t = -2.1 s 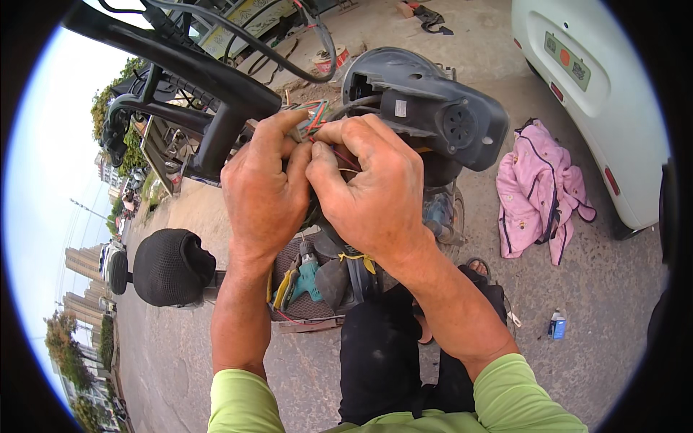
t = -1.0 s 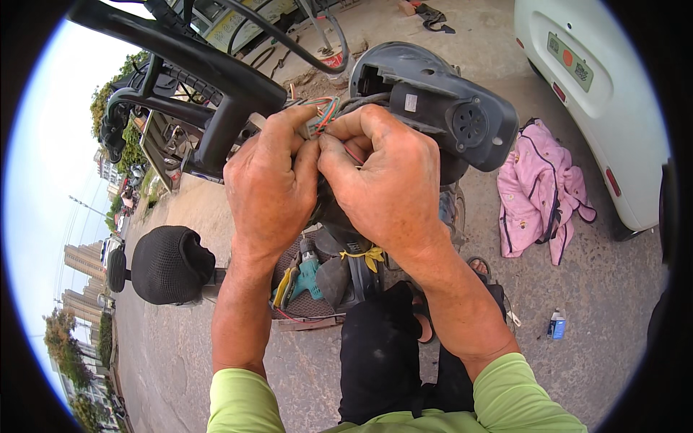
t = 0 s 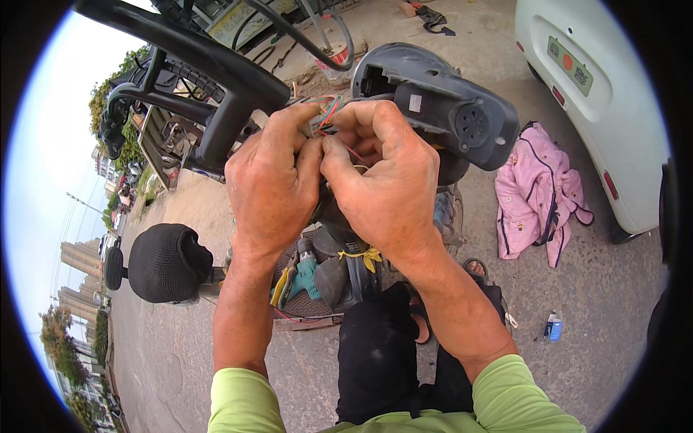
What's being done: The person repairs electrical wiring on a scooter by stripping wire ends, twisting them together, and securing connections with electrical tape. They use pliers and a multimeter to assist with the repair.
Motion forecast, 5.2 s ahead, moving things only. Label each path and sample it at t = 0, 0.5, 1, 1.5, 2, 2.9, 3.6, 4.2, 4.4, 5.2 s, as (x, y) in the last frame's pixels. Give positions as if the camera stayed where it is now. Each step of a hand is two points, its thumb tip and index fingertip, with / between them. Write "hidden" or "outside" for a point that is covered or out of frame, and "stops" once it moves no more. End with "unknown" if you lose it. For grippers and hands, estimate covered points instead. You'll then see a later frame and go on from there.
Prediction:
bundle of multicolored electrical wires: (326, 119) (325, 119) (325, 118) (324, 119) (324, 118) (323, 118) (323, 119) (308, 119) (308, 110) (312, 101)
left hand: (315, 140)/(313, 109) (314, 140)/(312, 111) (315, 144)/(313, 111) (314, 142)/(315, 109) (313, 136)/(310, 113) (315, 136)/(307, 111) (317, 136)/(308, 110) (301, 131)/(290, 102) (288, 128)/(281, 99) (285, 133)/(272, 99)
right hand: (333, 143)/(342, 122) (333, 143)/(344, 126) (334, 140)/(341, 130) (335, 142)/(344, 125) (337, 150)/(347, 131) (343, 152)/(344, 138) (347, 167)/(349, 152) (331, 158)/(337, 146) (329, 160)/(341, 152) (339, 147)/(354, 147)

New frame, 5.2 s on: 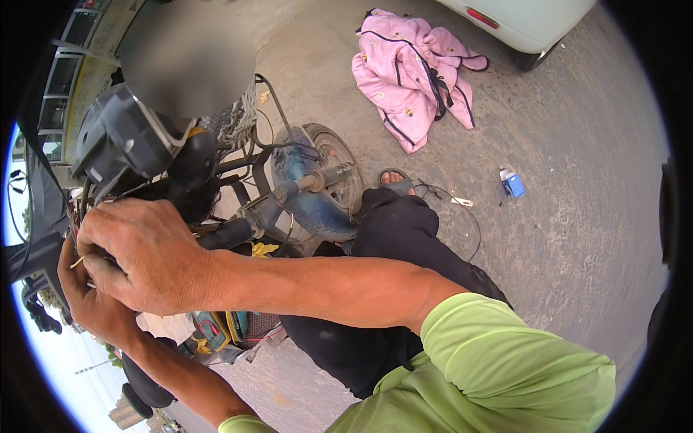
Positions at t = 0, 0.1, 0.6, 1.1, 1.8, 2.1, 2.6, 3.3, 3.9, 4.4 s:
right hand: (95, 256)/(101, 246) (95, 263)/(100, 253) (107, 255)/(107, 242) (107, 251)/(112, 241) (98, 251)/(99, 244) (102, 248)/(105, 241) (99, 245)/(100, 237) (102, 230)/(101, 223) (105, 237)/(104, 227) (101, 239)/(103, 228)

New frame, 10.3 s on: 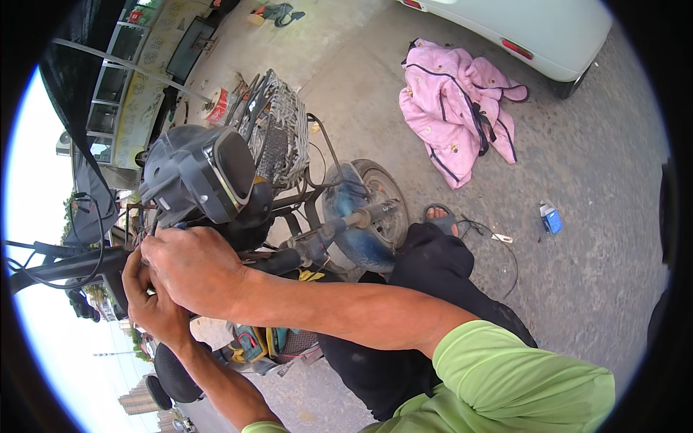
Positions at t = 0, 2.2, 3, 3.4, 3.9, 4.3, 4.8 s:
bundle of multicolored electrical wires: (141, 233) (182, 257) (181, 272) (185, 279) (192, 281) (199, 273) (198, 275)
left hand: (153, 262)/(138, 248) (186, 269)/(170, 260) (189, 284)/(170, 270) (196, 292)/(176, 281) (197, 290)/(179, 281) (203, 282)/(188, 277) (202, 285)/(181, 282)
right hand: (157, 267)/(159, 254) (385, 119)/(359, 105) (424, 173)/(395, 148) (486, 123)/(481, 103) (445, 152)/(446, 133) (378, 430)/(359, 429) (286, 397)/(266, 395)

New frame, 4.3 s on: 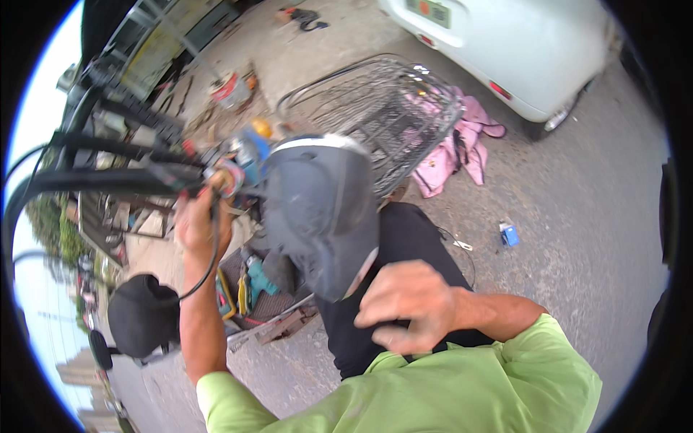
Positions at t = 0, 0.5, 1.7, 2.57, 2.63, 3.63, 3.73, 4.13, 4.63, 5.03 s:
bundle of multicolored electrical wires: (225, 179) (241, 164) (237, 155) (234, 150) (233, 151) (229, 149) stops
left hand: (222, 191)/(216, 177) (232, 181)/(225, 164) (231, 168)/(224, 149) (228, 170)/(223, 147) (226, 171)/(222, 147) (225, 169)/(214, 143) (224, 169)/(214, 143) (222, 172)/(218, 147) stops
right hand: (377, 332)/(365, 318) (290, 294)/(276, 282) (245, 200)/(251, 192) (242, 188)/(246, 181) (242, 187)/(245, 180) (238, 181)/(245, 177) (237, 180)/(245, 177) (233, 177)/(244, 177) (235, 176)/(246, 175) (233, 172)/(245, 171)

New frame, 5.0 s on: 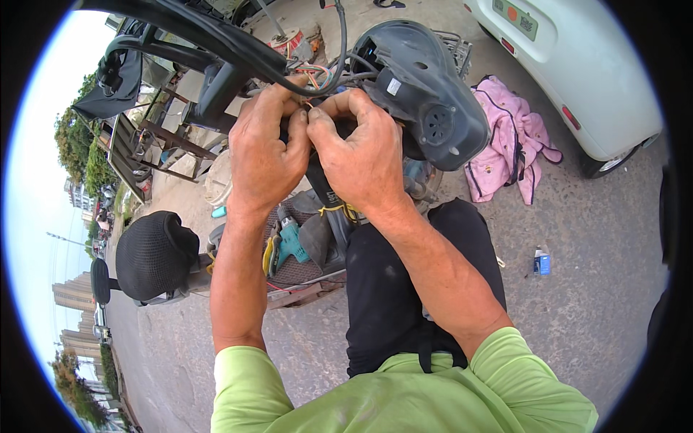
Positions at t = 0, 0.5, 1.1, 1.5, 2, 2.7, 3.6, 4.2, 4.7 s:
bundle of multicolored electrical wires: (312, 87) (312, 88) (310, 86) (298, 87) (293, 94) (315, 93) stops
left hand: (296, 114)/(300, 83) (294, 116)/(299, 86) (292, 115)/(298, 83) (281, 117)/(285, 83) (277, 122)/(279, 90) (296, 115)/(302, 84) (304, 115)/(304, 85) (318, 125)/(308, 82) (311, 115)/(308, 83)
right hand: (313, 114)/(325, 118) (311, 114)/(320, 119) (309, 112)/(318, 115) (304, 115)/(312, 117) (300, 120)/(308, 119) (315, 119)/(320, 121) (322, 121)/(320, 120) (327, 114)/(324, 110) (328, 115)/(323, 113)

